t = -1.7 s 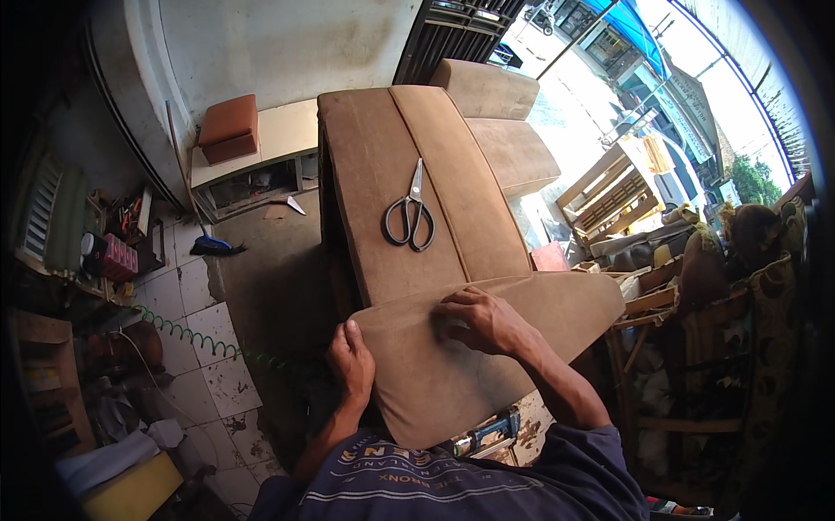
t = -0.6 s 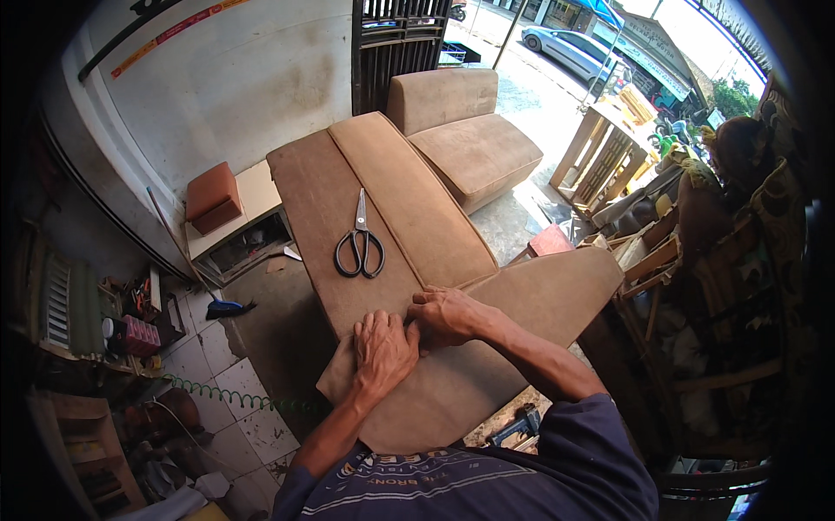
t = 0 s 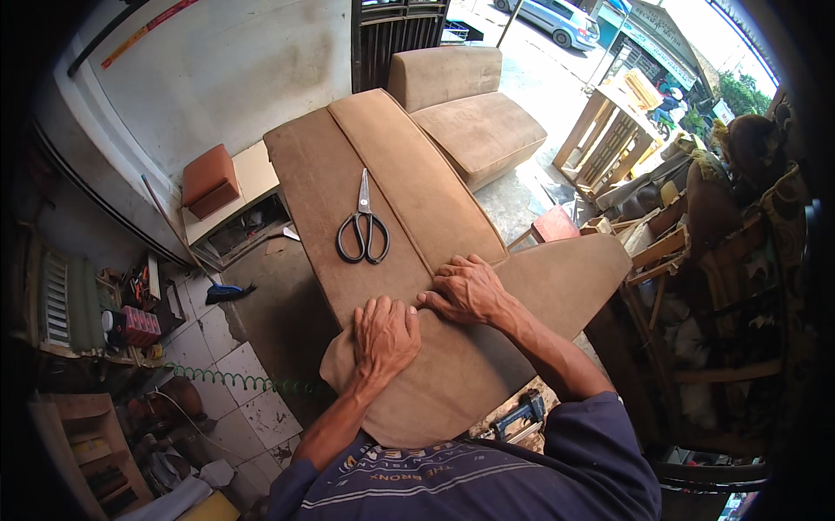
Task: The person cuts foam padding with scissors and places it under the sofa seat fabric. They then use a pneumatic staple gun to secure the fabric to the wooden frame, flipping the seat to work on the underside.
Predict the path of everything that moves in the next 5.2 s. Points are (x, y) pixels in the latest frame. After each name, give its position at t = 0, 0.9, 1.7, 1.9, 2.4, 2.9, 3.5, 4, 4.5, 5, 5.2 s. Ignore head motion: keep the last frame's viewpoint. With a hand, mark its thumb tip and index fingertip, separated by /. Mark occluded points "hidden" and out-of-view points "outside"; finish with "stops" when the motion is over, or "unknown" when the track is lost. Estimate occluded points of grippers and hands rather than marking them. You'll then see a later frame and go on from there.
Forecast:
brown upholstery fabric flap: (450, 358) (451, 355) (461, 348) (459, 356) (446, 352) (436, 358) (436, 361) (431, 361) (431, 356) (449, 350) (449, 363)
left hand: (412, 310)/(399, 321) (409, 314)/(398, 324) (409, 316)/(400, 324) (411, 316)/(400, 321) (366, 343)/(360, 341) (355, 335)/(351, 346) (360, 350)/(368, 362) (343, 345)/(351, 352) (360, 347)/(358, 360) (349, 348)/(347, 366) (351, 348)/(348, 366)
right hand: (423, 302)/(445, 293) (452, 284)/(466, 286) (473, 275)/(479, 260) (429, 315)/(433, 304) (412, 314)/(429, 314) (390, 332)/(410, 324) (387, 355)/(393, 327) (372, 337)/(399, 332) (369, 330)/(395, 334) (390, 337)/(404, 300) (409, 325)/(437, 274)

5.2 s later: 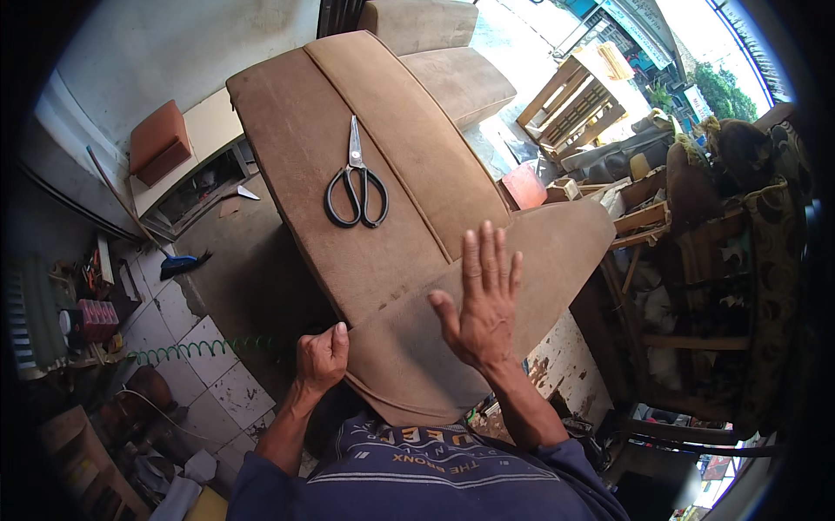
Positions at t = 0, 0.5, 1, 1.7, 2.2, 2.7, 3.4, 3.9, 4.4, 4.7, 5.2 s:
brown upholstery fabric flap: (450, 332) (472, 319) (462, 325) (446, 323) (457, 331) (450, 342) (498, 334) (506, 310) (479, 326) (462, 333) (461, 336)
left hand: (342, 324)/(338, 344) (342, 323)/(338, 340) (355, 325)/(335, 333) (345, 320)/(326, 327) (346, 336)/(329, 343) (343, 353)/(342, 349) (356, 362)/(379, 342) (374, 362)/(395, 315) (373, 373)/(387, 352) (337, 373)/(323, 366) (351, 331)/(347, 343)
right hand: (419, 298)/(450, 239) (359, 362)/(371, 316) (437, 419)/(426, 414) (367, 426)/(361, 421) (394, 357)/(427, 344) (491, 227)/(554, 206) (352, 279)/(393, 247) (368, 314)/(408, 282) (479, 278)/(517, 258) (475, 279)/(505, 260) (337, 387)/(385, 348)

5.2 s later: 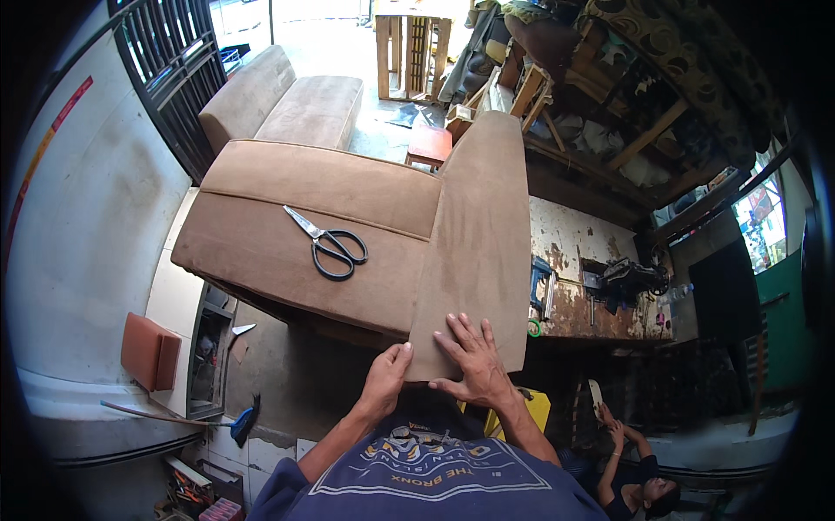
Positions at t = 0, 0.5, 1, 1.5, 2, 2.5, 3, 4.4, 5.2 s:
brown upholstery fabric flap: (476, 280) (477, 270) (483, 263) (480, 267) (481, 256) (475, 273) (481, 264) (491, 275) (499, 204)
pale yellow rectangular foam sheet: hidden hidden hidden hidden (468, 359) hidden hidden hidden (477, 274)
left hand: (408, 342)/(412, 352) (412, 338)/(406, 348) (446, 356)/(448, 329) (429, 363)/(447, 346) (420, 340)/(427, 331) (422, 365)/(430, 347) (419, 352)/(425, 341) (443, 312)/(447, 307) (453, 310)/(415, 283)
right hand: (433, 385)/(438, 332) (437, 366)/(421, 331) (449, 366)/(448, 342) (497, 363)/(504, 353) (503, 349)/(504, 347) (487, 369)/(492, 356) (480, 351)/(490, 349) (487, 360)/(500, 363) (546, 219)/(549, 213)

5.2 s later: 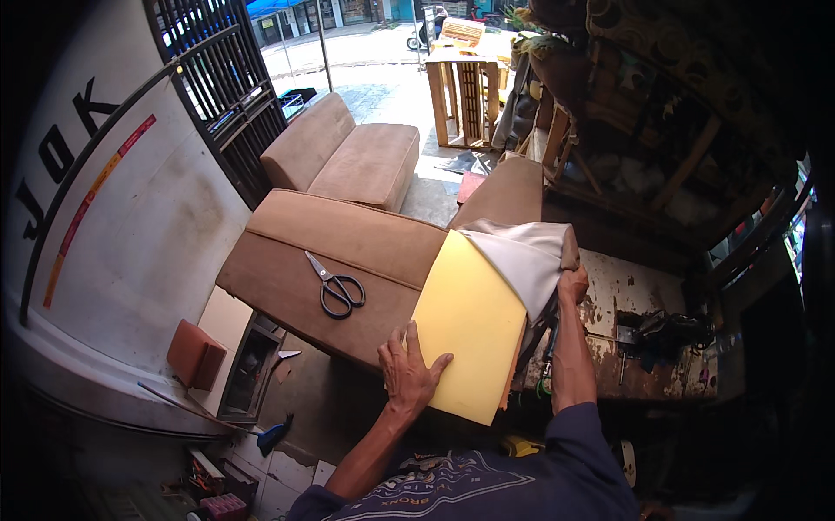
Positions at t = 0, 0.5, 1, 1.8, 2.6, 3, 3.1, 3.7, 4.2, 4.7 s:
brown upholstery fabric flap: (524, 254) (519, 222) hidden hidden hidden hidden hidden hidden hidden hidden
pale yellow rectangular foam sheet: (470, 326) (329, 345) (228, 461) outside outside hidden hidden hidden hidden hidden
left hand: (446, 358)/(412, 329) (329, 425)/(311, 414) (274, 494)/(265, 484) outside outside outside unknown
right hand: (573, 269)/(577, 262) (536, 268)/(541, 266) (370, 404)/(371, 397) (314, 479)/(316, 479) outside unknown

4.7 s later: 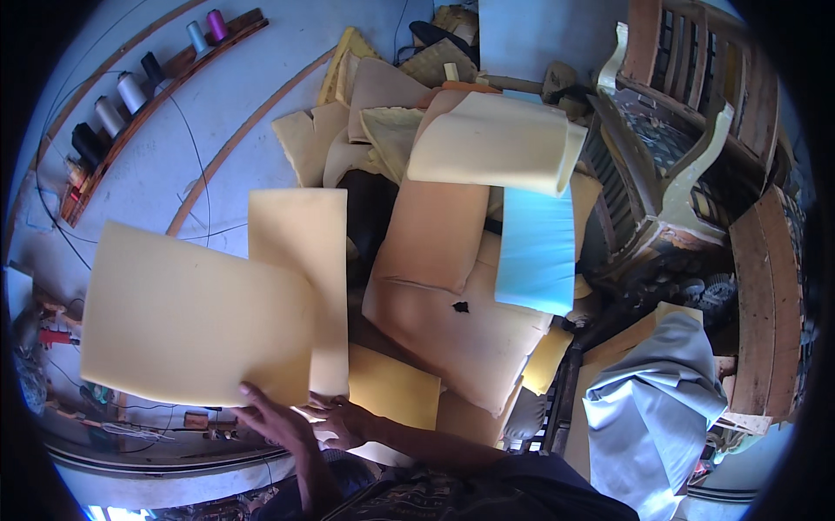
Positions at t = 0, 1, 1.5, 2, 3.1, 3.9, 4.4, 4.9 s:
pale yellow rectangular foam sheet: (198, 319) (195, 354) (206, 340) (250, 353) (240, 340) (245, 343) (237, 338) (208, 350)
foam-covered wooden frame panel: (303, 267) (286, 292) stops
peach foam pad with a hole: (457, 328) (467, 319) (354, 195) (364, 245) (438, 223) (347, 164) (314, 144) (314, 144)
yellow and pale blue foam bundle: hidden hidden (415, 262) (443, 270) (500, 292) (411, 71) hidden hidden
beige foam cushion pad: (457, 419) (457, 419) (457, 419) (457, 419) (457, 419) (457, 419) (449, 402) (359, 363)
left hand: (239, 386)/(232, 380) (225, 377)/(233, 376) (243, 382)/(233, 374) (260, 402)/(266, 393) (257, 389)/(259, 378) (257, 392)/(261, 382) (244, 387)/(252, 377) (242, 391)/(219, 381)
right hand: (329, 446)/(310, 425) (499, 346)/(525, 327) (289, 264)/(299, 221) (448, 367)/(481, 346) (561, 290)/(585, 209) (526, 173)/(535, 139) (496, 408)/(494, 405) (260, 311)/(266, 299)

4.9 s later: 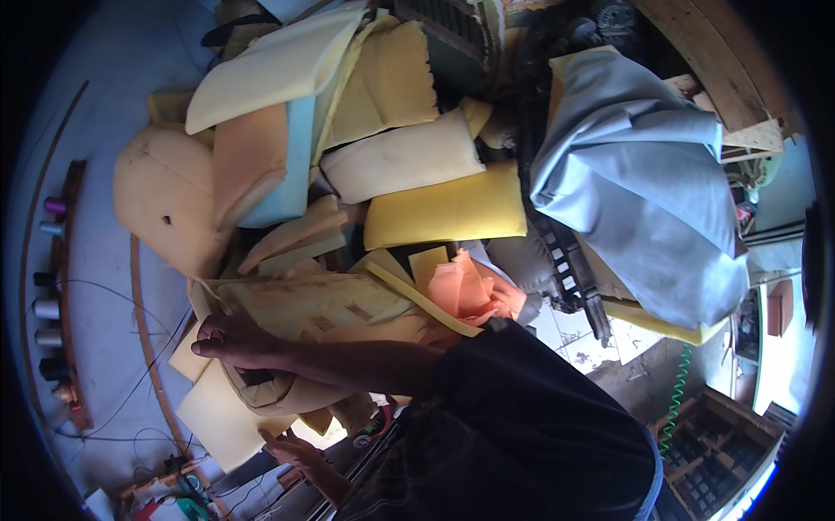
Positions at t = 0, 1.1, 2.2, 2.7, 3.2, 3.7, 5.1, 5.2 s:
pale yellow rectangular foam sheet: (232, 417) (154, 316) (231, 251) (233, 251) (243, 249) (477, 286) hidden hidden
large orange foam sheet: (467, 289) (457, 294) outside (675, 150) (706, 257) (624, 441) (722, 469) (720, 473)
salmon orange foam scrap: (506, 300) (506, 300) outside (428, 156) (428, 156) (428, 156) hidden hidden
dark yellow foam sheet: hidden (198, 337) (299, 376) (299, 376) (299, 376) hidden hidden hidden
beige foam cushion pad: (320, 332) (317, 343) (355, 307) (369, 312) (370, 319) hidden hidden hidden
left hand: (277, 426)/(256, 432) (268, 386)/(204, 403) (334, 254)/(263, 255) (340, 274)/(277, 274) (350, 302)/(293, 284) (578, 267)/(584, 254) (744, 465)/(742, 464) (741, 468)/(738, 467)
right hand: (200, 357)/(206, 344) (447, 291)/(456, 281) unknown

